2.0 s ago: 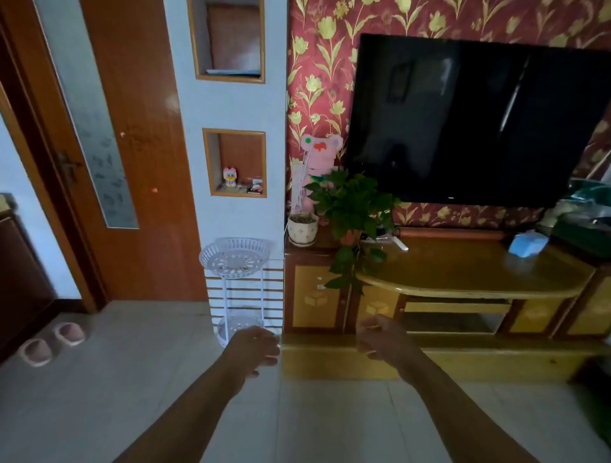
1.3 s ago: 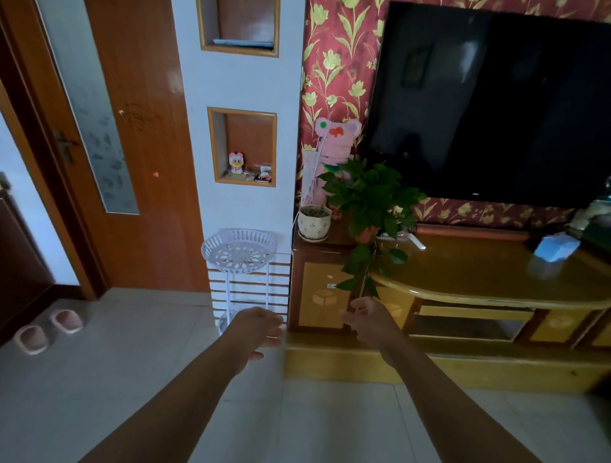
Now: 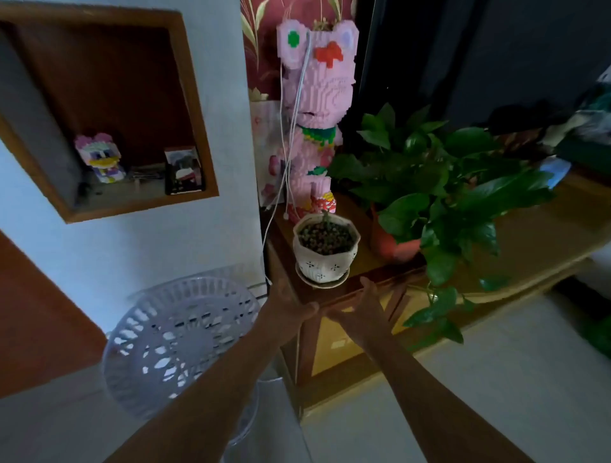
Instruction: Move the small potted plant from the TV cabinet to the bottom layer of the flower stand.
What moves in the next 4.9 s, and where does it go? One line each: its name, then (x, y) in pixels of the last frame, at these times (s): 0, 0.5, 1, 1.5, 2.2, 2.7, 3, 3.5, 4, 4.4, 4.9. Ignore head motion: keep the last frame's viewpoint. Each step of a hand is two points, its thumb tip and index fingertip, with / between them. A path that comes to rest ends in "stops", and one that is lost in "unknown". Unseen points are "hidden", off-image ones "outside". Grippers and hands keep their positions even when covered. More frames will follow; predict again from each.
small plant in white octagonal pot: (326, 248) (327, 247) (327, 246) (327, 246) (327, 248) (324, 253) (306, 246) (241, 260) (257, 401) (287, 433) (286, 436)
left hand: (315, 306)/(305, 276) (321, 269)/(291, 237) (322, 272)/(304, 235) (321, 273)/(305, 236) (316, 278)/(301, 240) (321, 286)/(301, 245) (303, 284)/(275, 242) (249, 315)/(200, 266) outside/(205, 428) outside/(244, 458) outside/(254, 456)
right hand: (320, 309)/(361, 277) (307, 279)/(356, 242) (311, 281)/(347, 240) (311, 281)/(349, 239) (324, 282)/(352, 235) (325, 285)/(348, 238) (311, 284)/(329, 232) (259, 312)/(265, 230) (290, 462)/(281, 354) outside/(296, 391) outside/(291, 402)

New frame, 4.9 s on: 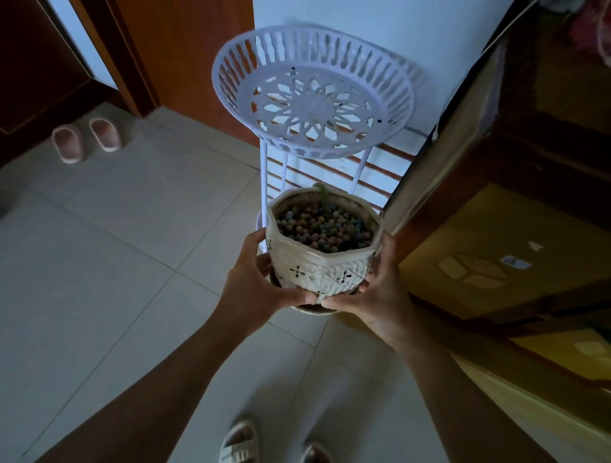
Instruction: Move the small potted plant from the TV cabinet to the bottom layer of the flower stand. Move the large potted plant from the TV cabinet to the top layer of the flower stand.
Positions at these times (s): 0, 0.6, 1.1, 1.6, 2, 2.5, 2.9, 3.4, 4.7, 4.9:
small plant in white octagonal pot: (324, 246) (309, 254) (304, 235) (300, 225) stops
left hand: (314, 307)/(279, 232) (306, 280)/(290, 241) (300, 256)/(286, 221) (298, 245)/(287, 213) (295, 244)/(284, 212) (295, 243)/(279, 212) (296, 241)/(279, 211) (300, 258)/(278, 229) outside outside
right hand: (322, 307)/(358, 225) (310, 282)/(330, 233) (304, 254)/(322, 217) (297, 243)/(315, 210) (297, 240)/(316, 210) (298, 240)/(316, 208) (299, 243)/(315, 208) (306, 257)/(328, 216) unknown

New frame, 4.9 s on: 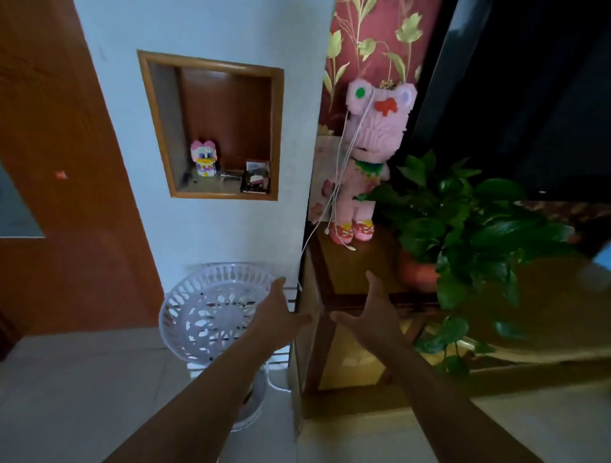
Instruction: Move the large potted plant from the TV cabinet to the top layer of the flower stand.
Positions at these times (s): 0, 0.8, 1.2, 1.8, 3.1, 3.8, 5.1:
large leafy plant in red pot: (439, 239) (439, 239) (439, 239) (439, 239) (437, 241) (404, 152) (177, 121)
left hand: (313, 313)/(283, 274) (339, 270)/(340, 234) (344, 266)/(356, 234) (380, 271)/(393, 240) (406, 271)/(416, 237) (356, 198)/(390, 163) (134, 199)/(204, 147)
right hand: (328, 312)/(367, 268) (340, 271)/(392, 256) (342, 265)/(396, 262) (374, 284)/(424, 278) (396, 280)/(450, 272) (350, 209)/(423, 185) (149, 212)/(177, 173)

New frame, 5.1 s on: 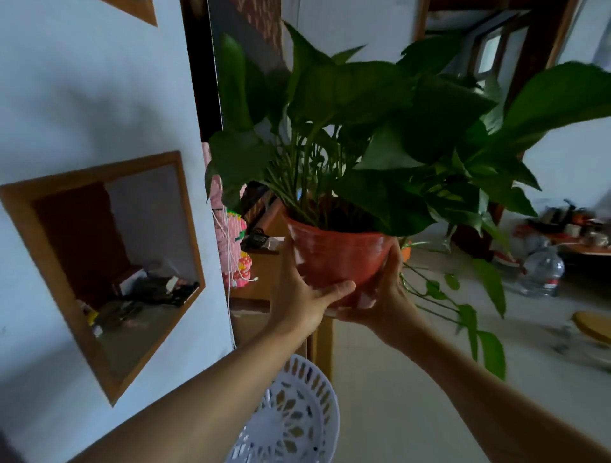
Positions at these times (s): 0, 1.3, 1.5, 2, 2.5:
large leafy plant in red pot: (346, 205) (292, 351) (286, 351) (273, 353) (274, 354)
left hand: (361, 288)/(300, 232) (287, 433)/(250, 372) (280, 430)/(246, 374) (269, 430)/(239, 379) (267, 433)/(239, 381)
right hand: (327, 316)/(387, 230) (268, 446)/(320, 381) (266, 442)/(310, 381) (256, 441)/(299, 379) (263, 441)/(299, 384)

